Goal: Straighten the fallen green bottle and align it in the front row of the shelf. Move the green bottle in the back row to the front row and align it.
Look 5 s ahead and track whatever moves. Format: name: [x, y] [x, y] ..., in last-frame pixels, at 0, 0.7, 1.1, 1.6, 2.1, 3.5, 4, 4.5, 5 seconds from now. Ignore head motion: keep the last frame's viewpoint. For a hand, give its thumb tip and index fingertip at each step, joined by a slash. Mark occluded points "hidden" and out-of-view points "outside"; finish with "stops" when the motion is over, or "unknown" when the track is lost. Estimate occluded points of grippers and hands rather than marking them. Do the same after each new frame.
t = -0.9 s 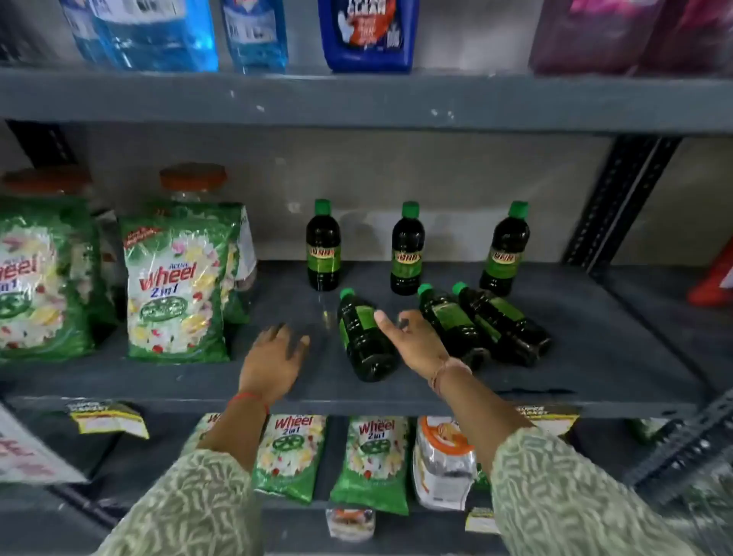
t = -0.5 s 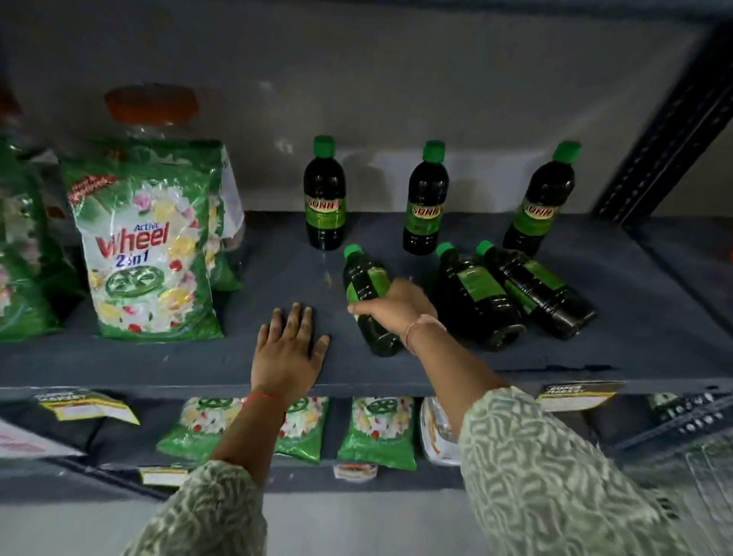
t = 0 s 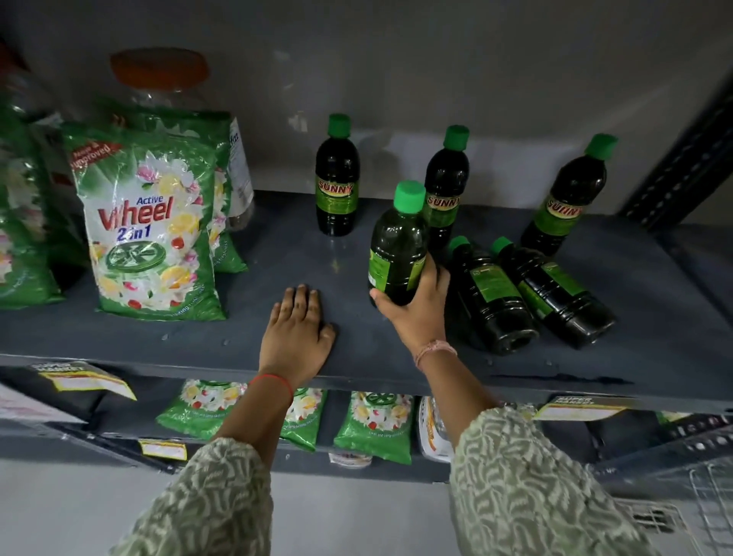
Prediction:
dark Sunny bottle with green cap: [399, 249] [397, 246] [396, 249] [402, 257] [411, 304] stops
dark Sunny bottle with green cap: [490, 295] [490, 295] [490, 295] [490, 295] [490, 295] [482, 257] [476, 267] [486, 275] [493, 311]
left hand: [326, 323]/[311, 285] [328, 322]/[313, 285] [328, 322]/[313, 285] [329, 315]/[316, 283] [330, 317]/[317, 286] [346, 316]/[333, 285] [346, 316]/[333, 285] [349, 319]/[337, 288] [349, 320]/[338, 290]
right hand: [370, 294]/[413, 250] [360, 301]/[416, 253] [390, 305]/[407, 262] [374, 309]/[413, 273] [379, 365]/[417, 323] [458, 309]/[495, 268] [472, 325]/[490, 283] [453, 332]/[485, 300] [460, 374]/[504, 325]

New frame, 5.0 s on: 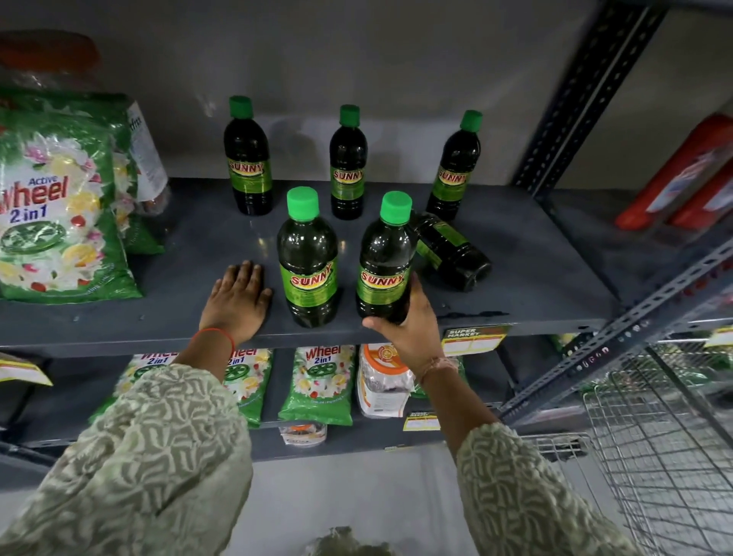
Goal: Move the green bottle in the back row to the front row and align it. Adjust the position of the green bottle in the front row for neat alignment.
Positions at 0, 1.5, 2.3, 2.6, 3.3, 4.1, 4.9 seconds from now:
dark Sunny bottle with green cap: [308, 263] [308, 263] [308, 263] [308, 263] [308, 263] [308, 263] [285, 259]
dark Sunny bottle with green cap: [450, 251] [434, 224] [438, 226] [450, 259] [453, 259] [514, 260] [517, 261]
left hand: [267, 287]/[256, 262] [266, 287]/[257, 260] [267, 289]/[257, 261] [268, 287]/[255, 260] [404, 332]/[357, 302] [398, 313]/[365, 284] [317, 304]/[273, 278]
right hand: [361, 318]/[400, 275] [437, 265]/[458, 242] [413, 276]/[444, 252] [422, 304]/[455, 280] [422, 310]/[459, 275] [476, 311]/[510, 281] [362, 315]/[391, 278]

